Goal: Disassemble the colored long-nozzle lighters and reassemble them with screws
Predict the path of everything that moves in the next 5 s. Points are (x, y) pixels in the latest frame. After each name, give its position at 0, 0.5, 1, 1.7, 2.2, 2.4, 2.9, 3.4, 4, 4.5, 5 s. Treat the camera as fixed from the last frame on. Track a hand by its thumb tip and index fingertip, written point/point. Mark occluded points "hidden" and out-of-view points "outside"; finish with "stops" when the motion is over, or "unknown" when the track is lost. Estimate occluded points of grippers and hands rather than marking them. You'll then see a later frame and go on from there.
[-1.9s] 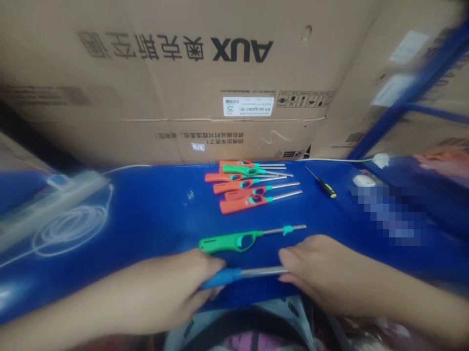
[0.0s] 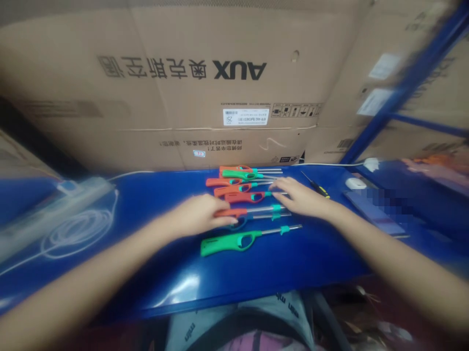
red long-nozzle lighter: (245, 197) (250, 197) (230, 246) (223, 209) (219, 188) stops
orange long-nozzle lighter: (233, 189) (233, 189) (233, 189) (240, 184) (221, 226) (229, 211) (226, 195) stops
green long-nozzle lighter: (240, 175) (240, 175) (240, 175) (240, 175) (240, 175) (240, 175) (244, 176) (240, 213) (235, 199) stops
orange long-nozzle lighter: (224, 181) (224, 181) (224, 181) (224, 181) (224, 181) (224, 181) (224, 181) (224, 181) (224, 181) (234, 171) (235, 215)
left hand: (238, 222)/(222, 225) (248, 211)/(248, 197) (232, 262)/(228, 256) (243, 194)/(242, 183) (226, 241)/(225, 235) (236, 224)/(224, 221) (242, 190)/(243, 178) (241, 232)/(234, 226) (243, 213)/(239, 203) (236, 187)/(235, 173) (227, 221)/(225, 214)
right hand: (273, 196)/(269, 195) (262, 201)/(263, 198) (279, 246)/(281, 244) (255, 185)/(253, 183) (268, 225)/(276, 228) (264, 193)/(262, 197) (260, 176)/(259, 173) (251, 221)/(257, 224) (250, 180)/(249, 180) (247, 177)/(245, 173) (250, 213)/(255, 218)

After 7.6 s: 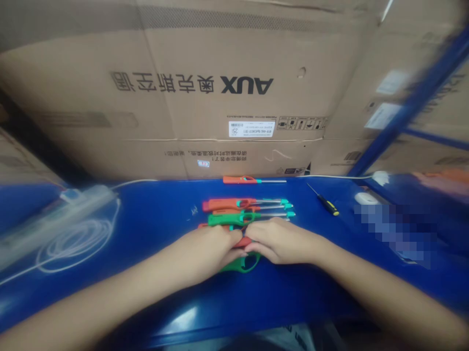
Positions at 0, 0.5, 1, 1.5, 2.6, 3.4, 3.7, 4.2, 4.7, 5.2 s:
green long-nozzle lighter: (236, 264) (236, 264) (236, 264) (236, 264) (236, 264) (236, 264) (236, 264) (236, 264) (240, 243) (247, 238)
blue long-nozzle lighter: (231, 244) (231, 244) (231, 244) (231, 244) (231, 244) (231, 244) (231, 244) (231, 244) (233, 228) (239, 225)
orange long-nozzle lighter: (209, 227) (209, 227) (209, 227) (209, 227) (209, 227) (209, 227) (209, 227) (209, 227) (228, 218) (227, 218)
green long-nozzle lighter: (231, 219) (231, 219) (231, 219) (231, 219) (231, 219) (231, 219) (231, 219) (239, 209) (246, 184) (242, 185)
red long-nozzle lighter: (242, 242) (214, 230) (221, 228) (222, 232) (227, 188) stops
orange long-nozzle lighter: (240, 179) (240, 179) (240, 179) (240, 179) (240, 179) (251, 227) (228, 238) (242, 202) (245, 192) (239, 193)
left hand: (248, 253)/(236, 253) (209, 239)/(204, 239) (221, 235)/(218, 234) (225, 242)/(226, 236) (231, 192)/(225, 193) (257, 236)/(248, 236) (229, 248)/(219, 257) (241, 215)/(233, 214) (249, 192)/(253, 184) (252, 188)/(247, 173)
right hand: (245, 248)/(254, 248) (272, 222)/(275, 224) (275, 214)/(275, 212) (272, 226)/(270, 222) (261, 183)/(260, 181) (267, 227)/(271, 227) (280, 228)/(280, 228) (265, 232)/(255, 206) (261, 242)/(247, 216) (267, 227)/(261, 216)

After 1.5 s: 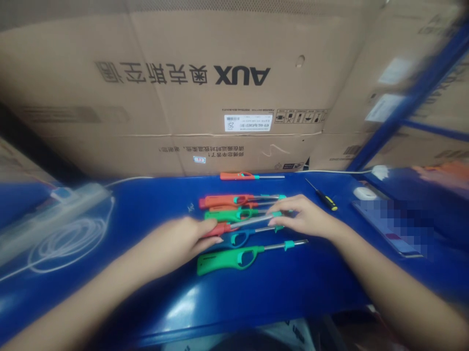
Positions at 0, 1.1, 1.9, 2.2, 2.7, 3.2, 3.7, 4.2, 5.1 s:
green long-nozzle lighter: (230, 259) (230, 259) (230, 259) (230, 259) (230, 259) (237, 240) (244, 235) (240, 246) (242, 249)
blue long-nozzle lighter: (230, 240) (230, 240) (230, 240) (230, 240) (230, 240) (229, 225) (235, 222) stops
orange long-nozzle lighter: (221, 231) (221, 231) (221, 231) (221, 231) (221, 231) (224, 215) stops
green long-nozzle lighter: (227, 215) (227, 215) (227, 215) (227, 215) (236, 206) (244, 181) (239, 181) (235, 181) (235, 181)
red long-nozzle lighter: (215, 230) (224, 184) stops
orange long-nozzle lighter: (237, 176) (237, 176) (248, 224) (224, 235) (239, 199) (242, 188) (236, 189) (227, 191) (227, 191)
left hand: (220, 239)/(223, 233) (227, 189)/(222, 190) (254, 233)/(245, 233) (225, 245)/(214, 255) (238, 212)/(230, 211) (247, 188)/(251, 181) (249, 184)/(244, 169) (236, 256)/(235, 246) (239, 254)/(243, 245)
right hand: (269, 222)/(267, 219) (259, 179)/(257, 177) (264, 223)/(268, 224) (277, 225)/(278, 225) (262, 229)/(252, 203) (258, 239)/(244, 213) (264, 223)/(258, 212) (254, 260)/(253, 242) (255, 256)/(252, 244)

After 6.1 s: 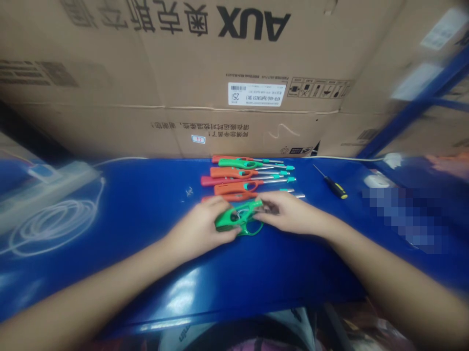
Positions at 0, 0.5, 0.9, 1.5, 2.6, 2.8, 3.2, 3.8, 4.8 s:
green long-nozzle lighter: (236, 216) (236, 216) (234, 212) (222, 192) (213, 187) (240, 214) (243, 225) (239, 229) (234, 230)
lighter inner mechanism with metal nozzle: hidden hidden (254, 214) (254, 211) (271, 193) (322, 155) (334, 163) (332, 177) (333, 176)
left hand: (237, 228)/(233, 220) (234, 229)/(231, 224) (233, 225)/(229, 224) (236, 211)/(237, 206) (233, 201)/(236, 201) (239, 225)/(241, 212) (239, 236)/(243, 218) (227, 237)/(230, 227) (218, 240)/(222, 228)
right hand: (255, 216)/(255, 215) (253, 215)/(259, 220) (258, 214)/(267, 219) (260, 214)/(267, 218) (271, 197)/(277, 199) (313, 153)/(315, 156) (327, 161)/(330, 165) (333, 177)/(335, 177) (254, 238)/(248, 224)

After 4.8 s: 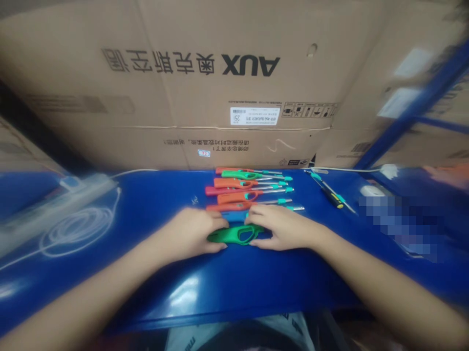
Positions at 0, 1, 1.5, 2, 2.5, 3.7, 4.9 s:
green long-nozzle lighter: (234, 235) (208, 235) (172, 180) stops
blue long-nozzle lighter: (236, 216) (236, 216) (239, 221) (246, 225) (247, 227) (247, 227) (248, 213)
left hand: (221, 245)/(224, 234) (184, 236)/(189, 237) (161, 187)/(166, 179) (229, 215)/(230, 208) (244, 234)/(245, 224) (246, 232)/(247, 222) (240, 221)/(241, 210)
right hand: (253, 243)/(248, 231) (253, 232)/(252, 222) (250, 230)/(256, 216) (253, 237)/(258, 220) (252, 236)/(256, 223) (255, 235)/(256, 224) (259, 223)/(257, 211)

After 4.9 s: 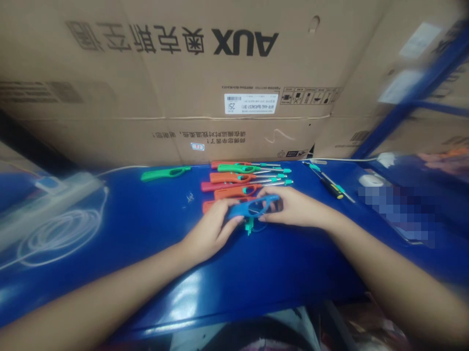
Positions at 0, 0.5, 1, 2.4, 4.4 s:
blue long-nozzle lighter: (248, 209) (240, 197) (230, 205) (214, 190) (231, 225)
lighter inner mechanism with metal nozzle: (251, 223) (250, 214) (251, 212) (245, 208) (322, 161)
left hand: (240, 218)/(240, 206) (235, 209)/(239, 195) (235, 215)/(229, 206) (234, 203)/(230, 212) (221, 234)/(234, 221)
right hand: (259, 219)/(257, 206) (253, 212)/(255, 217) (255, 212)/(252, 213) (251, 209)/(256, 209) (312, 165)/(319, 163)

